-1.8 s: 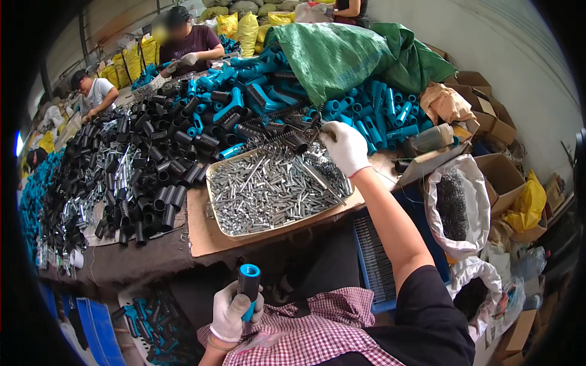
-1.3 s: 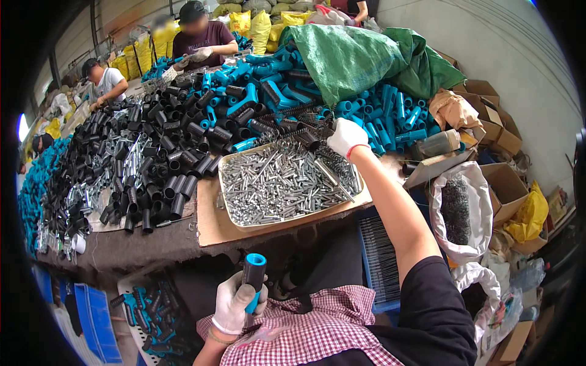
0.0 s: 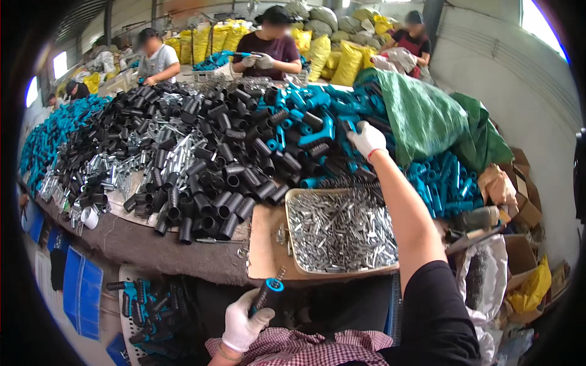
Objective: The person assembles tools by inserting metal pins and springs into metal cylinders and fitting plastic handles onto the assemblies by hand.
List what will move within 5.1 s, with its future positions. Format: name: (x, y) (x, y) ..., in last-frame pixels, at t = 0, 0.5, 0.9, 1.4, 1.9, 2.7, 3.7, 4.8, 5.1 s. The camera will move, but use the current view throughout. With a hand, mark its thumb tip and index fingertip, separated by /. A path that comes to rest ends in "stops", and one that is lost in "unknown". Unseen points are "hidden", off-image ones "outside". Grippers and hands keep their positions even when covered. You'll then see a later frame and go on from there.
teal tool barrel with black sleeve: (266, 297) (279, 310) (287, 335) (289, 350) (286, 332) (285, 353) (288, 334) (324, 320) (313, 327)
long black coil spring: (280, 273) (298, 288) (309, 319) hidden hidden hidden hidden hidden hidden
teal pistol-grip handle: (350, 131) (370, 203) (351, 286) (346, 319) (338, 333) (340, 342) (325, 333) (354, 319) (362, 321)
stepped metal nozzle: hidden hidden hidden hidden hidden hidden (219, 317) (255, 284) (252, 314)
left hand: (275, 311)/(266, 295) (292, 330)/(270, 303) (303, 354)/(278, 325) (291, 365)/(282, 345) (278, 348)/(270, 323) (276, 359)/(270, 347) (272, 334)/(272, 325) (263, 292)/(258, 279) (266, 318)/(251, 306)
right hand: (347, 134)/(358, 131) (392, 179)/(362, 184) (383, 266)/(343, 262) (327, 349)/(307, 340) (328, 297)/(303, 308) (356, 296)/(333, 286) (311, 314)/(313, 308) (305, 329)/(302, 299) (292, 334)/(289, 309)

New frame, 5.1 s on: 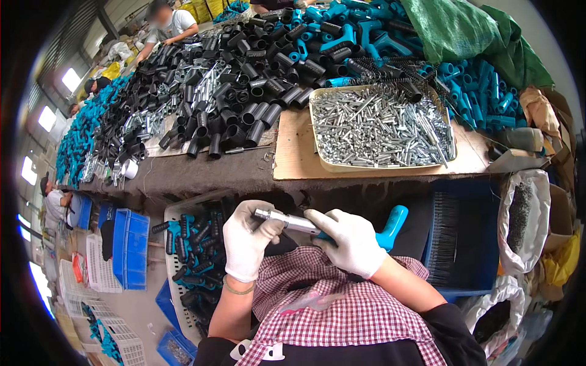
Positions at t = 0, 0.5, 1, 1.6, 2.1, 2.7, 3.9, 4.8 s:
teal tool barrel with black sleeve: (337, 235) (338, 251) (343, 252) (345, 250) (348, 244) (349, 245) (402, 254) (397, 232)
teal pistol-grip handle: (391, 231) (387, 235) (383, 239) (396, 237) (407, 236) (406, 235) (420, 272) (390, 272)
stepped metal nozzle: (269, 215) (279, 238) (287, 242) (295, 246) (285, 234) (287, 234) (389, 211) (390, 163)
left hand: (281, 217)/(271, 209) (290, 264)/(286, 203) (295, 262)/(298, 248) (293, 258)/(302, 252) (289, 251)/(287, 227) (295, 248)/(290, 231) (396, 221)/(395, 193) (352, 109)/(351, 103)
right hand: (315, 243)/(310, 211) (321, 260)/(308, 241) (324, 261)/(312, 243) (327, 262)/(317, 245) (325, 253)/(320, 228) (327, 254)/(320, 229) (402, 245)/(374, 248) (389, 249)/(403, 221)

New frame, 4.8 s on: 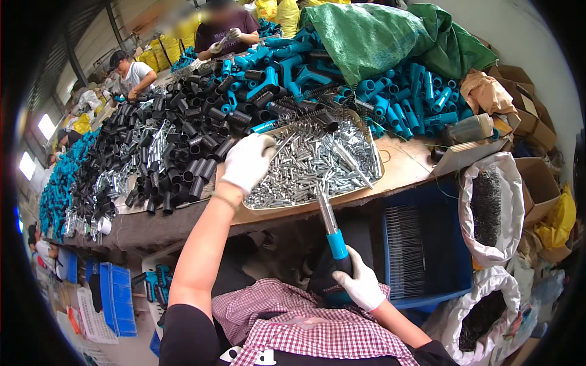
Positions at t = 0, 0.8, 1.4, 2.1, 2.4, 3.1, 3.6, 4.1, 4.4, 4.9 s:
teal tool barrel with black sleeve: (341, 256) (323, 222) (278, 240) (306, 253) (294, 252) (322, 255) (290, 271) (298, 282) hidden hidden
teal pistol-grip handle: (341, 296) (314, 300) (279, 320) (276, 320) (274, 319) (274, 285) (252, 293) (293, 297) (301, 279) (296, 264)
stepped metal nozzle: (320, 193) (307, 124) (255, 146) (325, 116) (296, 130) (421, 181) hidden hidden hidden hidden
flat metal strip tool: (280, 147) (227, 213) (282, 282) (222, 244) (254, 175) (276, 174) stops
left hand: (273, 151)/(272, 145) (235, 219)/(241, 210) (268, 291)/(272, 296) (210, 252)/(229, 272) (255, 197)/(246, 175) (280, 311)/(280, 288) (249, 309)/(245, 291) (279, 296)/(270, 283) (284, 283)/(276, 274) (291, 270)/(284, 267)
right hand: (334, 274)/(346, 245) (313, 255)/(309, 231) (264, 292)/(266, 249) (273, 296)/(283, 269) (277, 288)/(281, 263) (269, 270)/(286, 250) (333, 235)/(329, 240) (300, 283)/(298, 281) (324, 277)/(320, 277) (277, 238)/(276, 239)

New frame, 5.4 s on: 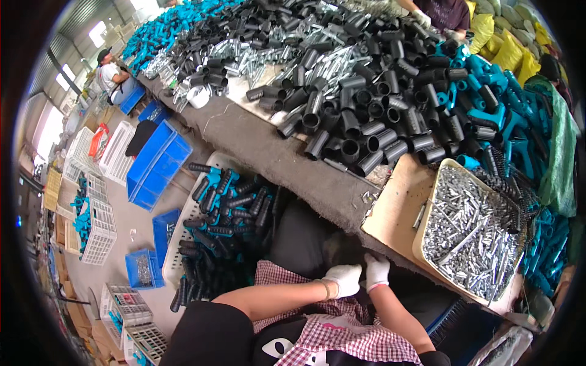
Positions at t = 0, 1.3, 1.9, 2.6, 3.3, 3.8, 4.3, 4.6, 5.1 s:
slotted metal cylinder: hidden hidden hidden hidden hidden (260, 49) (298, 94) (327, 245) (360, 302)
left hand: (357, 282)/(354, 277) (173, 288)/(167, 285) (287, 207)/(290, 191) (349, 168)/(344, 111) (256, 71)/(248, 70) (257, 55)/(257, 49) (301, 100)/(297, 93) (342, 267)/(349, 246) (356, 305)/(367, 286)
right hand: (366, 256)/(366, 250) (396, 274)/(389, 269) (355, 258)/(350, 246) (378, 212)/(371, 204) (372, 217)/(368, 209) (375, 220)/(373, 208) (370, 217)/(370, 210) (327, 271)/(343, 245) (346, 310)/(363, 297)

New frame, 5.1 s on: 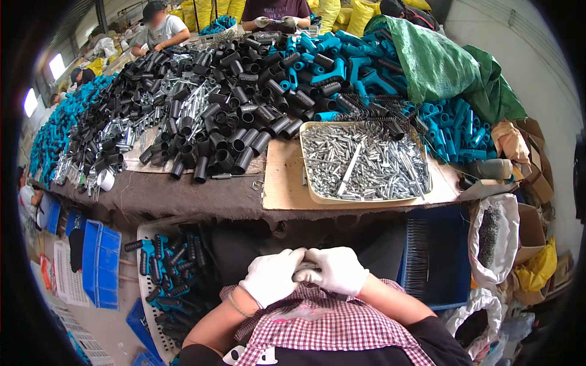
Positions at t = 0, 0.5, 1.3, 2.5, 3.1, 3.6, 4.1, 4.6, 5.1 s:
slotted metal cylinder: (305, 267) (292, 258) (306, 266) (315, 262) (301, 256) (272, 253) (277, 253) (285, 275) (293, 282)
short coil spring: hidden hidden (334, 269) (330, 253) (315, 242) (284, 228) (292, 231) (311, 262) (318, 273)
long metal pin with thick end: hidden hidden hidden hidden (413, 242) (308, 265) (307, 266) (344, 253) (329, 268)
left hand: (304, 271)/(301, 253) (283, 262)/(276, 255) (277, 248)/(283, 257) (312, 269)/(311, 257) (303, 267)/(298, 253) (280, 263)/(265, 241) (282, 265)/(270, 244) (290, 285)/(283, 268) (298, 290)/(299, 273)
right hand: (296, 277)/(305, 262) (311, 126)/(312, 120) (342, 262)/(333, 261) (409, 259)/(407, 257) (418, 239)/(419, 232) (313, 268)/(299, 257) (310, 268)/(306, 265) (353, 252)/(350, 248) (324, 276)/(326, 263)

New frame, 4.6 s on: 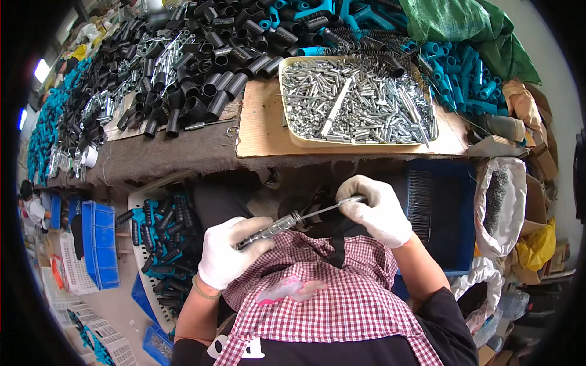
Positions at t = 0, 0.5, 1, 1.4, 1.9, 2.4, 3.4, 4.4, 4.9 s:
slotted metal cylinder: (266, 233) (275, 241) (282, 240) (269, 229) (238, 217) (218, 211) (229, 204) (284, 219) (313, 225)
short coil spring: (295, 218) (303, 231) (287, 220) (274, 211) (259, 199) (235, 193) (250, 185) hidden hidden
long metal pin with thick end: (334, 207) (316, 225) hidden hidden hidden hidden hidden hidden hidden
slotted teal plastic tube: hidden hidden hidden hidden hidden hidden (291, 12) (302, 249) (311, 227)
left hand: (270, 245)/(264, 224) (280, 251)/(281, 230) (286, 250)/(285, 230) (277, 239)/(273, 220) (240, 227)/(236, 210) (221, 219)/(218, 204) (229, 217)/(226, 200) (314, 264)/(315, 232) (315, 246)/(311, 216)
right hand: (344, 207)/(341, 201) (310, 235)/(313, 219) (315, 218)/(293, 216) (299, 204)/(275, 196) (255, 49)/(256, 48) (195, 65)/(202, 54) (299, 11)/(293, 16) (307, 248)/(296, 225) (353, 133)/(353, 132)

